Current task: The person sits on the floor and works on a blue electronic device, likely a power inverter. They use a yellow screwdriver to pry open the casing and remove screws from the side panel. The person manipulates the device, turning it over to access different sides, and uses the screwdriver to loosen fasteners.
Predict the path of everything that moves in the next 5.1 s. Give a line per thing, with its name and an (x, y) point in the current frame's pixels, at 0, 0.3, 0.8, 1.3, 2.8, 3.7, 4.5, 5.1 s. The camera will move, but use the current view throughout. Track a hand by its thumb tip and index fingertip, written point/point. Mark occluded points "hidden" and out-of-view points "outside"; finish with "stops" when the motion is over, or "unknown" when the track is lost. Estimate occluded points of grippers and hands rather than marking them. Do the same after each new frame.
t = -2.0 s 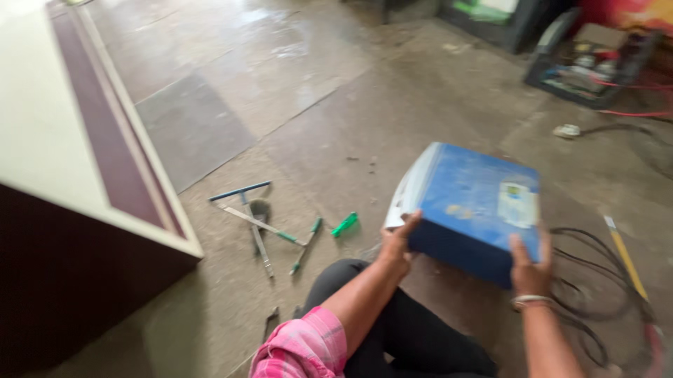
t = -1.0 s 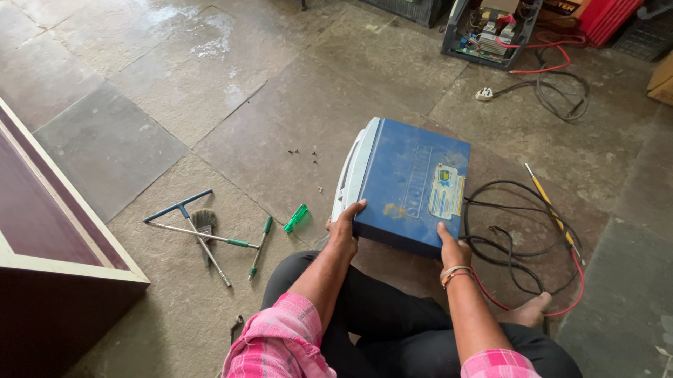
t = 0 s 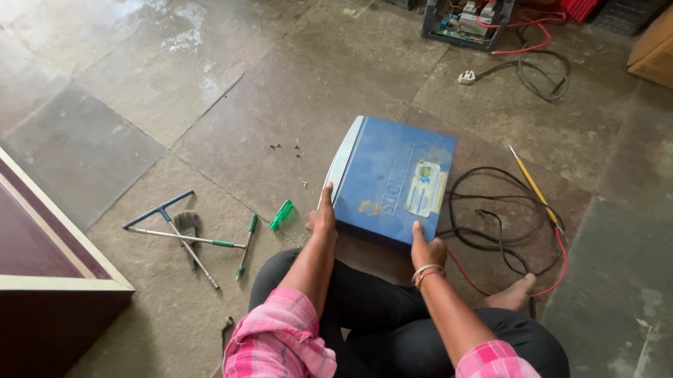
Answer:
blue power inverter: (391, 181) (403, 195) (401, 187) (404, 193) (400, 194) (394, 197) (388, 192) (388, 193)
long yellow screwdriver: (535, 188) (535, 188) (535, 188) (535, 188) (595, 122) (481, 127) (407, 169) (396, 138)
left hand: (329, 187)/(318, 215) (330, 167)/(328, 183) (315, 156)/(338, 165) (352, 171)/(339, 168) (354, 182)/(342, 158) (357, 176)/(345, 160) (362, 179)/(342, 158) (364, 179)/(342, 160)
right hand: (414, 225)/(421, 241) (393, 251)/(400, 269) (388, 245)/(406, 263) (435, 211)/(433, 232) (559, 150)/(555, 150) (462, 162)/(454, 169) (385, 163)/(386, 156) (374, 140)/(379, 142)

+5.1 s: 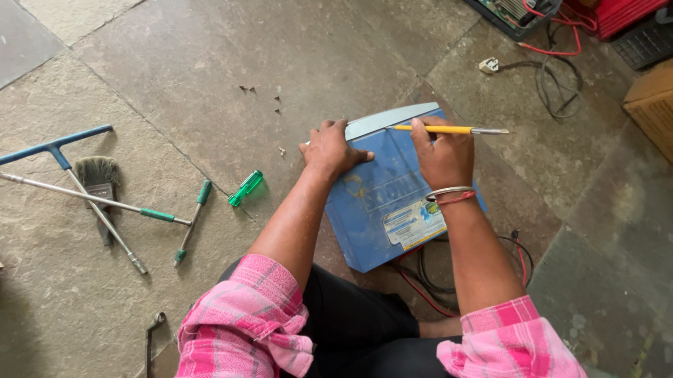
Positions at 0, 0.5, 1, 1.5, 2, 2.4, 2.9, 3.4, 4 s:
long yellow screwdriver: (444, 129) (436, 165) (442, 96) (419, 192) (419, 195) (423, 194) (422, 195) (420, 190) (448, 164)
left hand: (371, 160)/(345, 123) (373, 157)/(342, 123) (368, 151)/(343, 121) (383, 156)/(346, 116) (384, 149)/(348, 114) (384, 146)/(345, 115) (386, 145)/(345, 122) (386, 157)/(371, 124) (402, 163)/(375, 124)
right hand: (414, 124)/(416, 124) (417, 147)/(414, 145) (412, 106)/(415, 114) (405, 183)/(406, 163) (401, 211)/(411, 181) (407, 208)/(419, 182) (415, 199)/(418, 182) (412, 192)/(417, 178) (435, 155)/(435, 147)

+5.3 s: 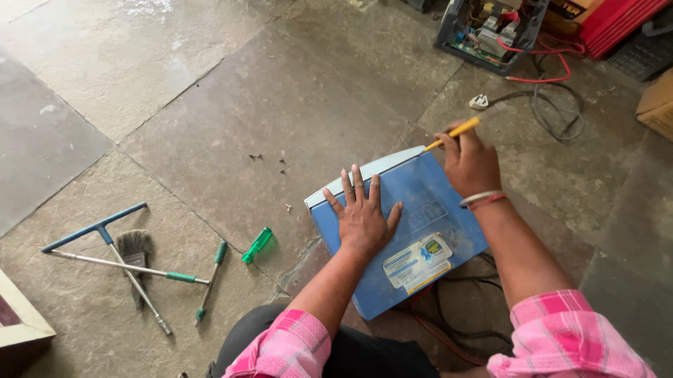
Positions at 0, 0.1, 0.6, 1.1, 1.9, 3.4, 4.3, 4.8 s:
blue power inverter: (400, 229) (400, 228) (398, 227) (395, 229) (380, 231) (379, 225) (380, 221) (373, 232)
long yellow screwdriver: (454, 132) (469, 154) (468, 192) (441, 204) (446, 109) (452, 202) (452, 207) (432, 274)
left hand: (400, 204)/(372, 174) (400, 203)/(372, 173) (397, 201)/(373, 171) (398, 201)/(375, 169) (396, 194)/(383, 163) (404, 184)/(373, 148) (393, 173)/(355, 149) (412, 198)/(397, 160)
right hand: (446, 134)/(449, 131) (450, 151)/(451, 148) (457, 184)/(458, 181) (433, 194)/(438, 191) (427, 118)/(427, 119) (440, 193)/(443, 189) (444, 198)/(440, 190) (421, 256)/(426, 243)

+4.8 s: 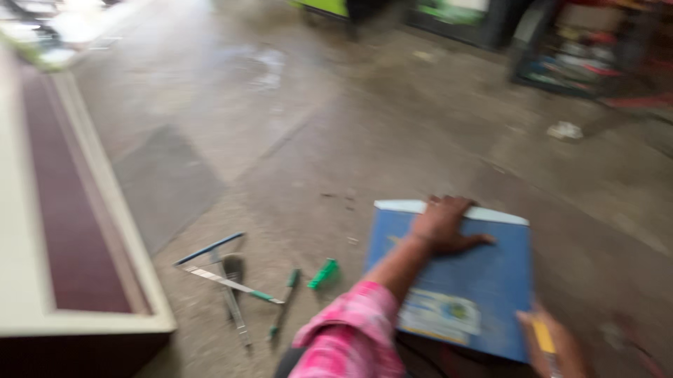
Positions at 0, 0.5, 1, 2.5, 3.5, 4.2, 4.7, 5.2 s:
blue power inverter: (450, 278) (436, 269) (442, 278) (441, 274) (440, 282) (445, 279) (440, 281) (436, 278)
long yellow screwdriver: (543, 336) (613, 350) (652, 341) (637, 329) (642, 322) (654, 307) (593, 330) (652, 302)
left hand: (491, 241)/(473, 201) (510, 245)/(495, 213) (500, 247)/(500, 231) (516, 245)/(514, 223) (532, 217)/(509, 233) (530, 208)/(503, 232) stops
right hand: (524, 311)/(531, 296) (592, 343)/(589, 321) (652, 332)/(608, 303) (613, 310)/(599, 293) (625, 304)/(609, 289) (624, 290)/(607, 279) (581, 324)/(583, 297) (622, 279)/(607, 274)

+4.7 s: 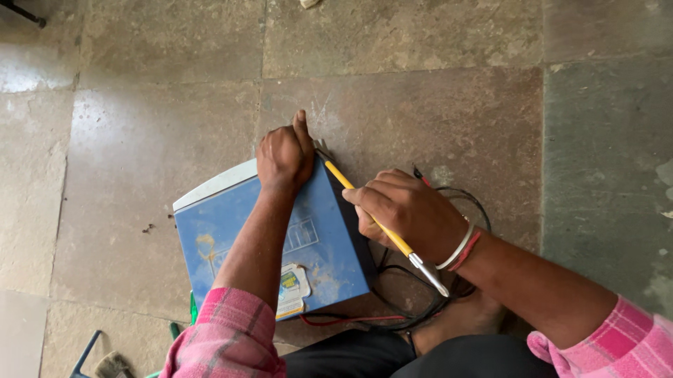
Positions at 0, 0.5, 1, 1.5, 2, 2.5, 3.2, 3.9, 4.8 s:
blue power inverter: (273, 239) (269, 238) (270, 240) (274, 226) (286, 211) (334, 184) (258, 248) (241, 260) (262, 242)
long yellow screwdriver: (375, 218) (393, 167) (410, 82) (359, 199) (332, 210) (309, 192) (157, 304) (194, 328) (208, 315)
left hand: (300, 112)/(298, 149) (302, 114)/(300, 146) (303, 111)/(300, 145) (249, 150)/(231, 140) (254, 215)/(257, 219) (317, 218)/(301, 214) (229, 248)/(216, 215) (225, 243)/(203, 225) (242, 229)/(224, 208)
right hand: (368, 216)/(352, 196) (359, 165)/(356, 161) (402, 60)/(402, 83) (329, 234)/(338, 199) (318, 231)/(309, 203) (302, 204)/(289, 185) (149, 306)/(162, 287) (192, 318)/(188, 307) (208, 315)/(208, 298)

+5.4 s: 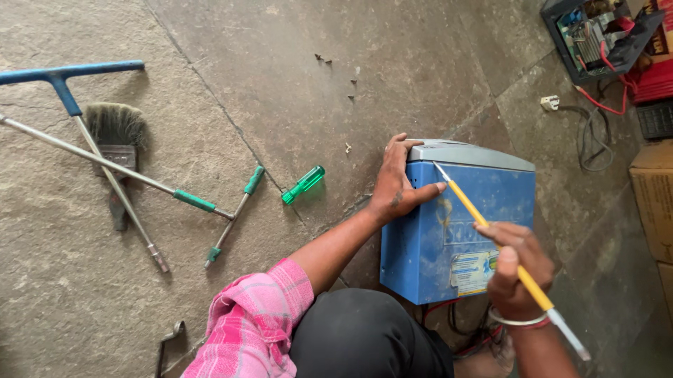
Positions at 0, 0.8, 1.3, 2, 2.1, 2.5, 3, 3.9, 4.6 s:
blue power inverter: (459, 220) (459, 220) (447, 223) (427, 203) (431, 201) (447, 201) (479, 190) (489, 180) (493, 185)
long yellow screwdriver: (502, 252) (516, 263) (524, 276) (509, 238) (511, 238) (487, 240) (540, 213) (500, 245) (530, 262)
left hand: (441, 188)/(420, 143) (437, 183)/(418, 139) (443, 185)/(423, 140) (488, 184)/(485, 131) (473, 188)/(478, 123) (389, 208)/(407, 117) (423, 225)/(418, 130) (408, 207)/(402, 156) (361, 169)/(376, 151)
right hand: (508, 244)/(486, 227) (513, 294)/(514, 269) (531, 270)/(521, 261) (522, 232)/(508, 222) (522, 233)/(510, 224) (497, 232)/(495, 225) (544, 208)/(542, 200) (515, 247)/(505, 228) (538, 256)/(539, 245)

